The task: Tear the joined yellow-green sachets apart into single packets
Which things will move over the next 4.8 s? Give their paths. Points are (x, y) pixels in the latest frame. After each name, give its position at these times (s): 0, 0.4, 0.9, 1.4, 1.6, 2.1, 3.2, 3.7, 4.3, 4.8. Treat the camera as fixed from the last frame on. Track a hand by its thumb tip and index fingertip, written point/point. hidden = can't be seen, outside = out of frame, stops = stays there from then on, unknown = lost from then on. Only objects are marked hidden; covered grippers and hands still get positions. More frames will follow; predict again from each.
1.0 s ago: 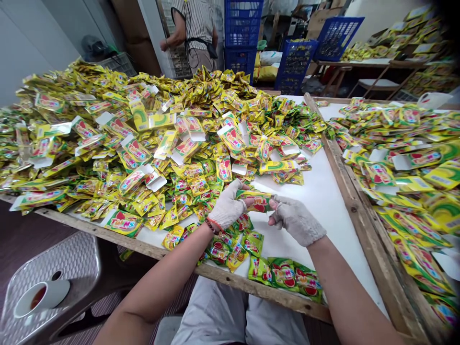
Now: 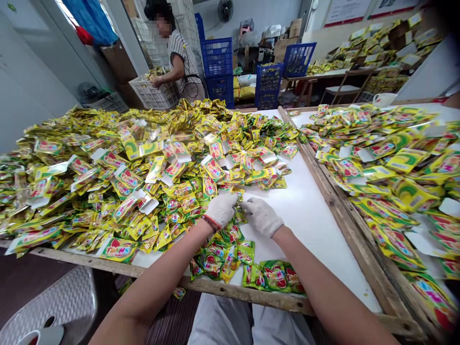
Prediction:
yellow-green printed packet: (241, 205) (243, 218) (248, 221) (249, 200) (249, 200) (253, 199) (251, 214) (248, 210) (248, 207) (256, 230)
small yellow-green sachet: hidden (238, 186) (229, 200) (236, 202) (240, 202) hidden hidden hidden hidden hidden
left hand: (233, 205)/(237, 202) (240, 191)/(241, 190) (232, 196)/(229, 196) (244, 204)/(237, 203) (244, 200)/(241, 201) (224, 170)/(213, 152) (237, 223)/(242, 206) (237, 220)/(240, 204) (250, 213)/(249, 206) (262, 236)/(263, 226)
right hand: (247, 215)/(239, 210) (250, 221)/(237, 215) (249, 222)/(246, 218) (243, 210)/(249, 203) (245, 203)/(246, 198) (250, 201)/(248, 194) unknown

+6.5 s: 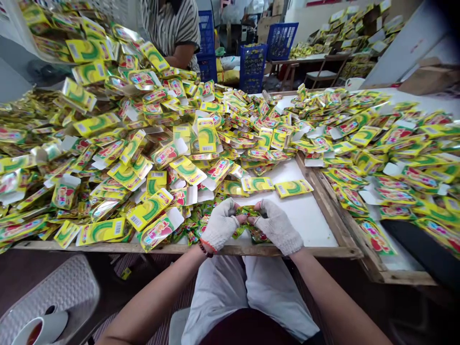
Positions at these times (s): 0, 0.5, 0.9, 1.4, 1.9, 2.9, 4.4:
bunch of green sachets: (249, 215) (304, 207) (328, 213) (288, 209) (279, 221) (278, 226) hidden
yellow carton with green arc: (293, 189) (300, 185) (297, 206) (259, 214) (259, 226) (259, 225) (263, 225)
left hand: (250, 216)/(239, 213) (288, 191)/(288, 182) (293, 214)/(297, 209) (250, 223)/(257, 202) (247, 233)/(259, 212) (249, 230)/(259, 208) (254, 231)/(260, 209)
right hand: (251, 216)/(254, 209) (306, 205)/(300, 203) (327, 211)/(320, 200) (290, 210)/(285, 206) (277, 216)/(276, 215) (278, 220)/(276, 219) (267, 225)/(269, 215)

